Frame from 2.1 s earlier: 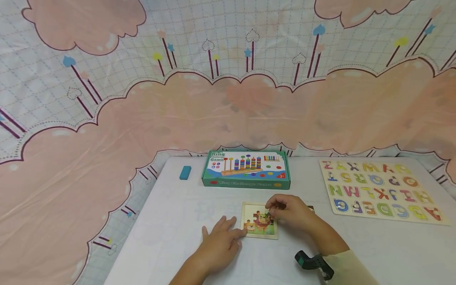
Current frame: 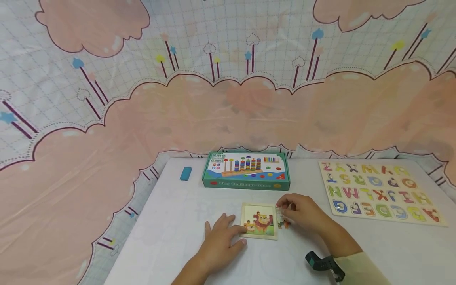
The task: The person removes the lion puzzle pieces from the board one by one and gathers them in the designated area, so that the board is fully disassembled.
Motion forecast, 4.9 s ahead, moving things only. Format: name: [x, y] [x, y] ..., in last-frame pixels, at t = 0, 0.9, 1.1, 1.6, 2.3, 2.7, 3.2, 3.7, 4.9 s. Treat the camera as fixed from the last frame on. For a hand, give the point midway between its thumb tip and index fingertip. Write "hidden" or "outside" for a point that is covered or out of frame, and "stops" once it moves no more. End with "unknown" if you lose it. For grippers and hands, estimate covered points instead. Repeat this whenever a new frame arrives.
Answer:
left hand: [242, 237] [243, 233] [247, 232] [256, 237] [256, 238] unknown
right hand: [274, 209] [254, 211] [253, 215] [252, 218] [254, 217] [256, 216] [257, 215] [256, 215] [258, 209]

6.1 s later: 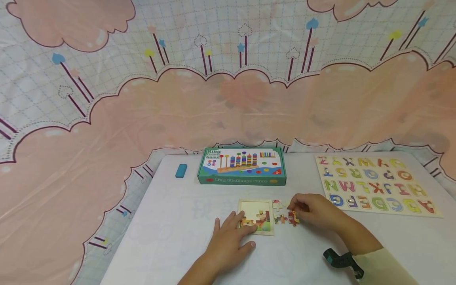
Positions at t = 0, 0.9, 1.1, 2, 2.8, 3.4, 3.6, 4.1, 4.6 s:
left hand: [251, 235] [251, 235] [252, 236] [250, 234] [261, 237] stops
right hand: [287, 212] [289, 208] [288, 206] [276, 207] [257, 214] [259, 216] [259, 215] [258, 215] [258, 211]

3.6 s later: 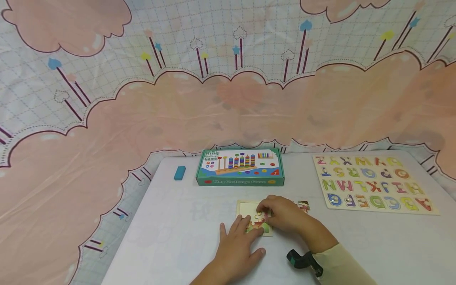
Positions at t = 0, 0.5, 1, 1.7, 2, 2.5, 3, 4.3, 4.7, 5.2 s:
jigsaw piece with yellow lion face: [261, 216] [261, 216] [261, 214] [273, 216] [282, 213] [303, 215] [307, 218] stops
left hand: [260, 240] [260, 240] [260, 240] [261, 240] [260, 239] [259, 238] [260, 238] [259, 239] [257, 240] [246, 240]
right hand: [257, 216] [257, 216] [257, 212] [270, 212] [279, 210] [297, 212] [301, 215] [289, 207] [272, 209] [248, 216]

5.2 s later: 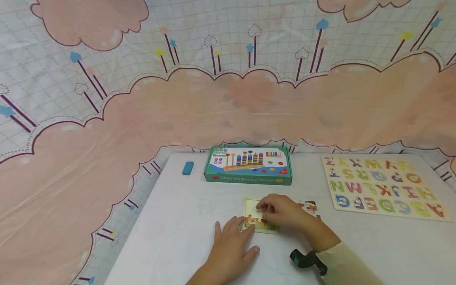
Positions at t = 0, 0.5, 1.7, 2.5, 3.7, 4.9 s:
corner jigsaw piece with lion cub: [249, 222] [249, 222] [250, 222] [251, 221] [260, 221] [288, 229]
left hand: [252, 237] [243, 240] stops
right hand: [255, 213] [247, 219] [245, 220] [247, 220] [253, 216] [280, 227]

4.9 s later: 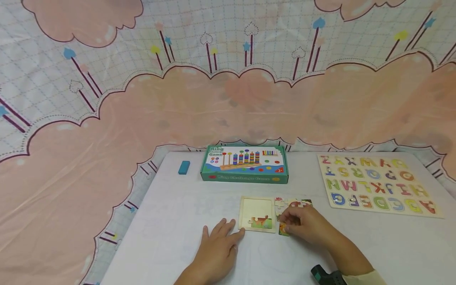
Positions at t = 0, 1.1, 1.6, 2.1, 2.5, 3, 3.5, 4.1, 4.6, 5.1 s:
left hand: [236, 238] [240, 238] [247, 237] [254, 239] stops
right hand: [277, 226] [276, 225] [268, 220] [261, 215] [255, 219] stops

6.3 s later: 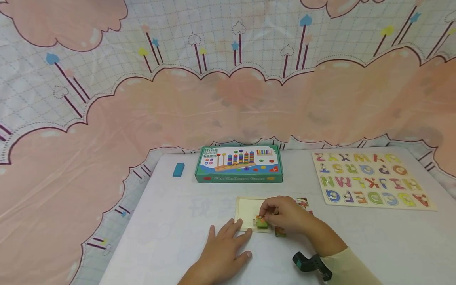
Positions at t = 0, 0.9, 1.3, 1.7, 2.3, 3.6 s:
jigsaw piece with lion body and grass: [261, 222] [288, 226] [296, 228] [294, 230] stops
right hand: [257, 217] [284, 222] [293, 225] [291, 227] [290, 227] [271, 217]

